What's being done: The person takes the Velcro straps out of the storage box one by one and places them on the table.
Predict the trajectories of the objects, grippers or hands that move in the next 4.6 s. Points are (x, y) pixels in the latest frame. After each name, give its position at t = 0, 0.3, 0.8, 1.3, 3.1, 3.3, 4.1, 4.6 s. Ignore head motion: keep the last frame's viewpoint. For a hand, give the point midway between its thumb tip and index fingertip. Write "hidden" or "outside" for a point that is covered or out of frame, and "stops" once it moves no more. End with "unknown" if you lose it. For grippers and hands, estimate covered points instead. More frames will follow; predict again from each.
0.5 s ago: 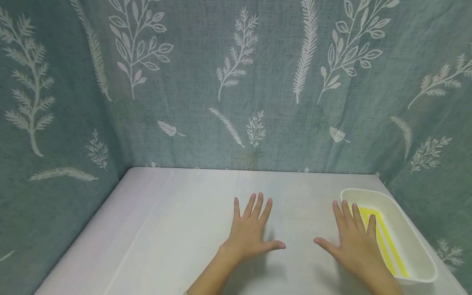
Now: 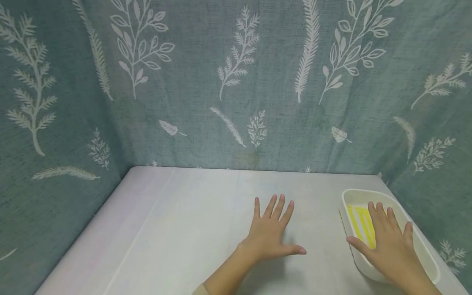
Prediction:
white plastic storage box: (386, 233) (386, 233) (386, 233) (386, 233) (382, 233) (380, 233) (365, 229) (354, 226)
right hand: (351, 218) (368, 221) (386, 230) (403, 241) unknown

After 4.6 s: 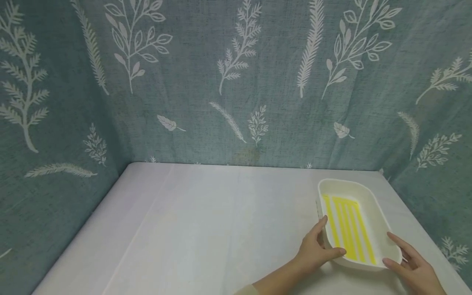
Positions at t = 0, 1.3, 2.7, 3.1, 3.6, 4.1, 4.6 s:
white plastic storage box: (357, 225) (324, 211) (283, 216) (279, 219) stops
left hand: (328, 230) (295, 220) (252, 225) (250, 225) (249, 225) (246, 224) (243, 206)
right hand: (378, 240) (343, 227) (300, 232) (297, 235) stops

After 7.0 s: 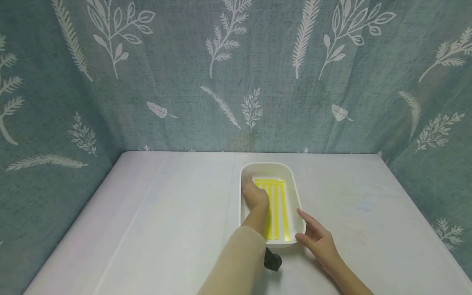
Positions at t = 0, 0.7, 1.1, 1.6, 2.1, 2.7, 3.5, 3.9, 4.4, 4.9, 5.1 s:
yellow Velcro strap: hidden hidden hidden (265, 204) (268, 192) (270, 182) (237, 176) (215, 181) (206, 196) (215, 196) (219, 195)
left hand: (248, 183) (246, 185) (249, 181) (262, 174) (267, 161) (259, 149) (235, 141) (213, 147) (203, 163) (212, 164) (217, 163)

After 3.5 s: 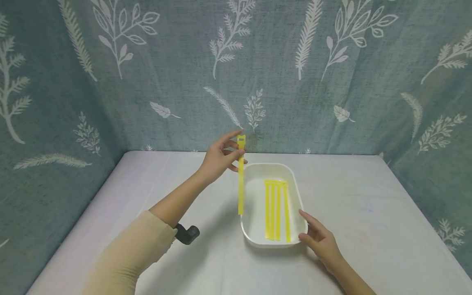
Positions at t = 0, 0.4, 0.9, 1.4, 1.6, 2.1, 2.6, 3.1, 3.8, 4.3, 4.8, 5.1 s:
yellow Velcro strap: (241, 175) hidden (210, 200) (216, 194) (219, 193) (225, 194) (224, 193) (224, 192) (233, 181) stops
left hand: (238, 142) (217, 147) (206, 163) (215, 164) (219, 164) (223, 167) (223, 168) (224, 171) (222, 164) (229, 149) (251, 141) (263, 147)

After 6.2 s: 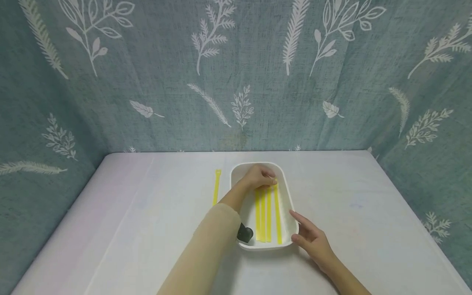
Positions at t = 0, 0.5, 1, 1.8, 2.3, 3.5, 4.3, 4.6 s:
yellow Velcro strap: (278, 213) (278, 213) (277, 213) (278, 213) (279, 212) (270, 185) (237, 197) (218, 208)
left hand: (269, 180) (268, 183) (267, 184) (267, 186) (267, 185) (264, 160) (228, 170) (210, 178)

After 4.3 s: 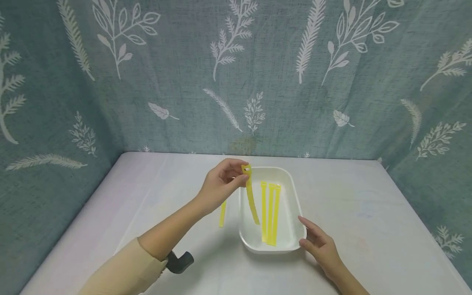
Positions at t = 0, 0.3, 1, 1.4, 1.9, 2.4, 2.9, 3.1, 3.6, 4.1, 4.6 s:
yellow Velcro strap: (251, 196) (233, 206) (200, 220) (204, 211) (210, 206) (212, 199) (214, 194) (216, 194) (216, 198) stops
left hand: (242, 171) (225, 178) (198, 198) (199, 187) (206, 174) (210, 167) (211, 164) (213, 166) (213, 170) (215, 173) (215, 173)

